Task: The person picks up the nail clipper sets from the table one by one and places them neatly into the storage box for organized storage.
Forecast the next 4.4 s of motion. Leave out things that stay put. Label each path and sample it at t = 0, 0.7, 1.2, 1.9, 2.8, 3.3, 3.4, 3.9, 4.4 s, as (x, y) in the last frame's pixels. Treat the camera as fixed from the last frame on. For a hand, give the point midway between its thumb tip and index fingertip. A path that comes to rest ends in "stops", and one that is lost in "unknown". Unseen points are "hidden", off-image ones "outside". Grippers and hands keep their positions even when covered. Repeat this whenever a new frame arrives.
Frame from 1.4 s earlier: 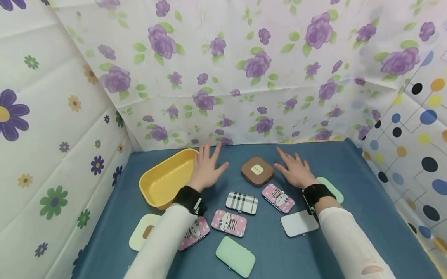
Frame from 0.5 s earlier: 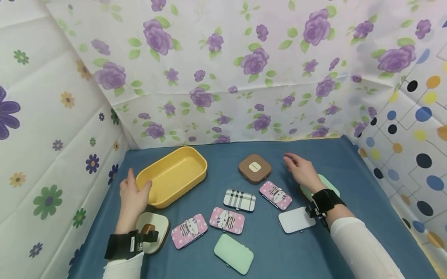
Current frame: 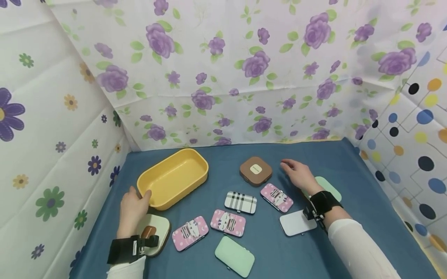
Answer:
yellow plastic storage box: (173, 178) (177, 176) (187, 173) (201, 170) (203, 172) stops
left hand: (140, 188) (149, 188) (155, 180) (168, 172) (171, 172) stops
right hand: (277, 161) (265, 163) (266, 165) (269, 168) (262, 166) (255, 166) stops

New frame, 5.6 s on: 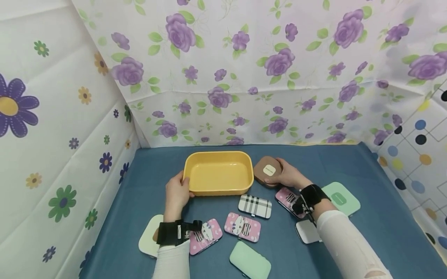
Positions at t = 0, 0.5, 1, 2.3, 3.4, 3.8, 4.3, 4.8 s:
brown square nail clipper case: (269, 171) (270, 169) (278, 162) (239, 160) (213, 173) (211, 173) (206, 173) (206, 173)
right hand: (267, 167) (273, 164) (283, 155) (249, 149) (219, 160) (218, 161) (210, 164) (209, 169)

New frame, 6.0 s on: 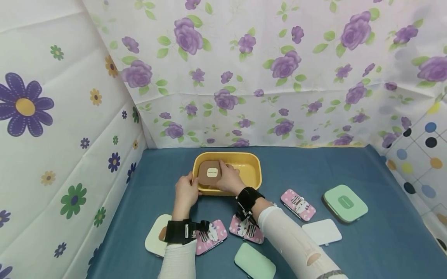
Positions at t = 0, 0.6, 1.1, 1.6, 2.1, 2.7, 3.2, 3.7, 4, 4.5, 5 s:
right hand: (212, 171) (210, 171) (211, 171) (214, 165) (238, 165) (305, 176) (338, 192) (335, 196) stops

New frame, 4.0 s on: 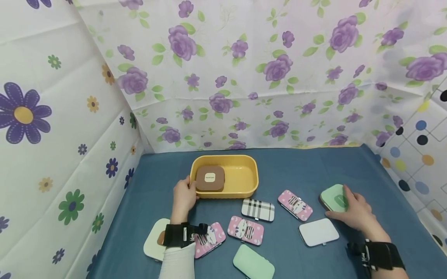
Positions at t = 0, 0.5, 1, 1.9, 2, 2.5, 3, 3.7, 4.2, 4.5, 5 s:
mint green square nail clipper case: (338, 199) (337, 199) (337, 198) (337, 198) (336, 198) (334, 193) (325, 185) (290, 174) (259, 170) (246, 170) (240, 170)
right hand: (331, 195) (332, 195) (329, 195) (332, 195) (331, 195) (330, 188) (321, 183) (286, 171) (255, 169) (243, 168) (235, 168)

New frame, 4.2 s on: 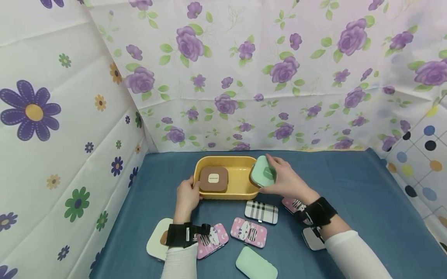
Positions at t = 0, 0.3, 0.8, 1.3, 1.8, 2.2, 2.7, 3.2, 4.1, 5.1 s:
mint green square nail clipper case: (264, 172) (251, 172) (244, 171) (240, 174) (240, 177) stops
right hand: (260, 171) (247, 170) (239, 170) (234, 173) (233, 176) stops

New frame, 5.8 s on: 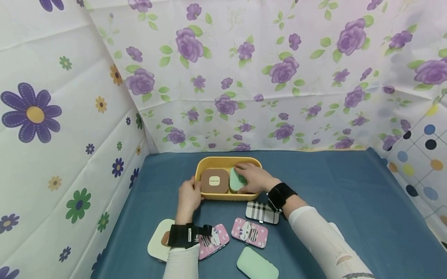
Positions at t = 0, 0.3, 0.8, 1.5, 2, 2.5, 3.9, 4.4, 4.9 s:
left hand: (195, 177) (195, 177) (195, 177) (195, 177) (195, 177) (195, 178) (186, 176) (172, 208) (175, 238)

